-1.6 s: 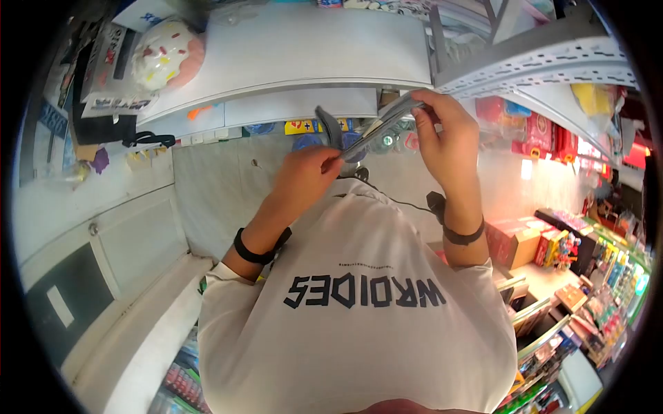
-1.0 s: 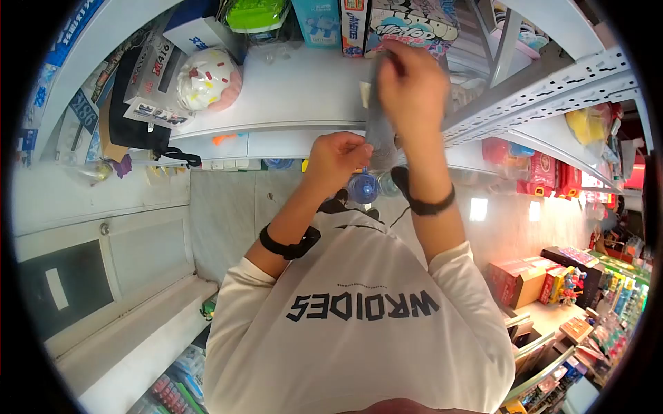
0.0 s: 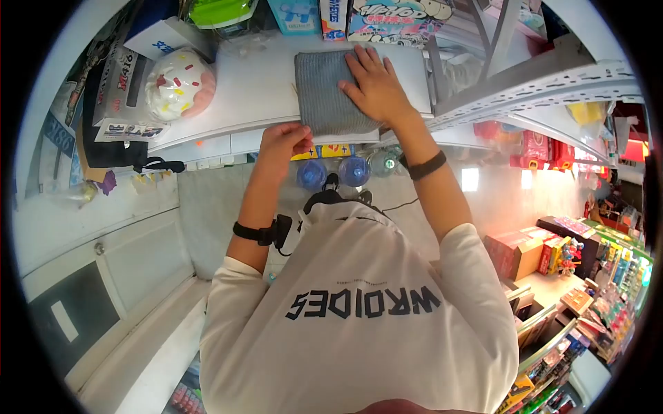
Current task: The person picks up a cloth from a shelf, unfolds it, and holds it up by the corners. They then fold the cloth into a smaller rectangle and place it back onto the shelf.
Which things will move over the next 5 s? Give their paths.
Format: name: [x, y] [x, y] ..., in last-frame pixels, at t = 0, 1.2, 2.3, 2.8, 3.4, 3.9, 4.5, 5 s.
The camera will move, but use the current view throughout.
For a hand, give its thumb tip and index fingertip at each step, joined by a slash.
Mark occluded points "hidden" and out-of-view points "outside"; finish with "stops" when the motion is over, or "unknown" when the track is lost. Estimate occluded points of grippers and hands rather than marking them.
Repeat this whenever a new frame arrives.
left hand: [306, 126]/[308, 128] [303, 127]/[305, 127] [304, 120]/[304, 112] [315, 124]/[318, 115] [320, 126]/[325, 115] [340, 127]/[342, 118] [343, 123]/[345, 112] [342, 120]/[345, 107]
right hand: [344, 81]/[353, 55] [385, 121]/[386, 130] [385, 110]/[389, 109] [374, 124]/[373, 114] [373, 121]/[370, 116] [369, 113]/[368, 109] [330, 79]/[328, 62] [334, 85]/[337, 55]

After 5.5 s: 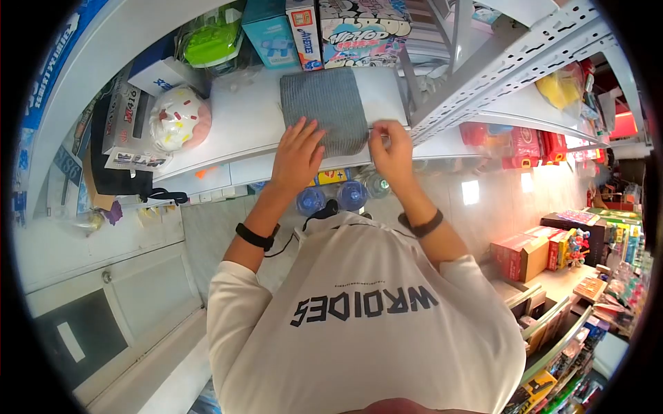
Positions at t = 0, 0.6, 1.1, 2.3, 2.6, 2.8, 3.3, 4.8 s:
left hand: [320, 146]/[320, 130] [288, 143]/[293, 147] [301, 143]/[295, 146] [317, 142]/[313, 117] [316, 140]/[316, 117] [318, 142]/[321, 123] [322, 145]/[324, 126] [350, 94]/[351, 72]
right hand: [370, 132]/[374, 124] [367, 132]/[368, 141] [360, 134]/[363, 139] [328, 139]/[324, 114] [330, 138]/[325, 114] [333, 140]/[329, 121] [344, 145]/[342, 119] [339, 140]/[352, 110]

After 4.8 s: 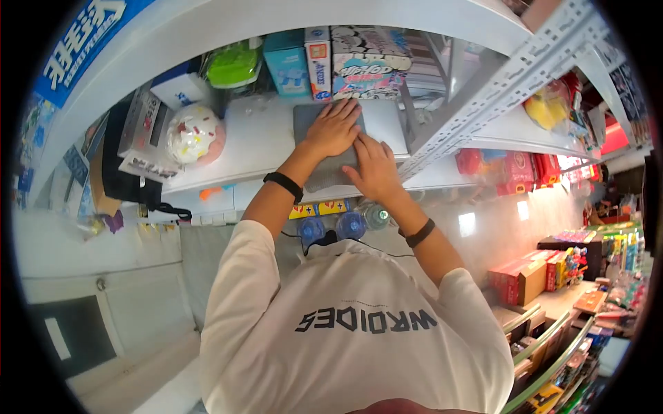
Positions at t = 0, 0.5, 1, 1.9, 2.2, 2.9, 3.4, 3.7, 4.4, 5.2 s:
left hand: [356, 124]/[357, 104] [325, 131]/[309, 105] [320, 161]/[318, 148] [328, 170]/[331, 157] [329, 168]/[332, 159] [308, 172]/[309, 160] [317, 170]/[316, 156] [324, 171]/[325, 157] [322, 170]/[324, 160] [311, 172]/[312, 159]
right hand: [345, 165]/[358, 138] [332, 149]/[345, 121] [352, 155]/[351, 138] [353, 165]/[349, 156] [342, 166]/[340, 161] [364, 164]/[361, 154] [359, 166]/[354, 151] [348, 169]/[342, 155] [349, 167]/[345, 160] [356, 166]/[356, 156]

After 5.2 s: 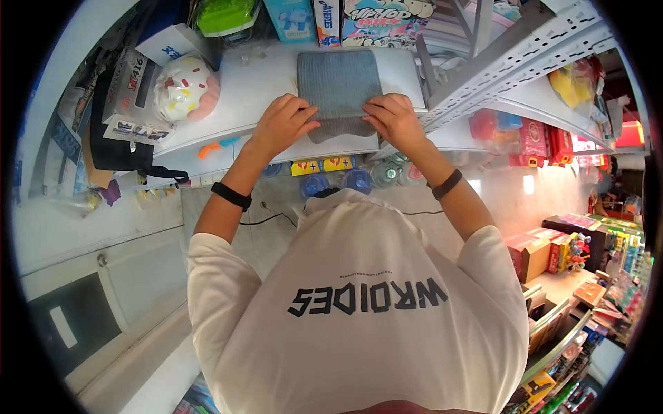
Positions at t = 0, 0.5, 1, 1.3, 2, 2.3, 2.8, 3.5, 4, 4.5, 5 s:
gray ribbed cloth: [340, 95] [340, 96] [340, 96] [342, 96] [340, 110] [333, 97] [334, 93] [332, 94] [337, 93] [344, 99] [392, 128]
left hand: [316, 123]/[317, 109] [312, 122]/[314, 109] [310, 121]/[313, 112] [309, 120]/[311, 112] [295, 72]/[295, 63] [298, 65]/[298, 65] [303, 60]/[300, 57] [329, 83]/[325, 55] [364, 60]/[363, 46] [354, 60]/[355, 54] [357, 94]/[368, 84]
right hand: [367, 118]/[367, 107] [374, 117]/[374, 106] [377, 117]/[376, 108] [379, 114]/[379, 106] [380, 65]/[378, 55] [359, 60]/[360, 57] [357, 56]/[362, 51] [339, 87]/[349, 57] [405, 94]/[397, 94] [397, 160]/[393, 157] [403, 162]/[413, 146]

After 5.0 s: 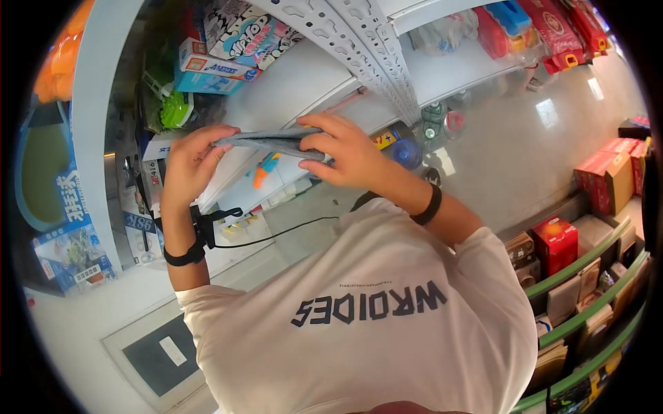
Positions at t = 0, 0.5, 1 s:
gray ribbed cloth: [273, 143] [299, 164] [290, 175]
left hand: [225, 144]/[231, 129] [248, 166]/[250, 148] [247, 185]/[247, 171]
right hand: [310, 161]/[308, 142] [348, 154]/[345, 138] [339, 153]/[332, 139]

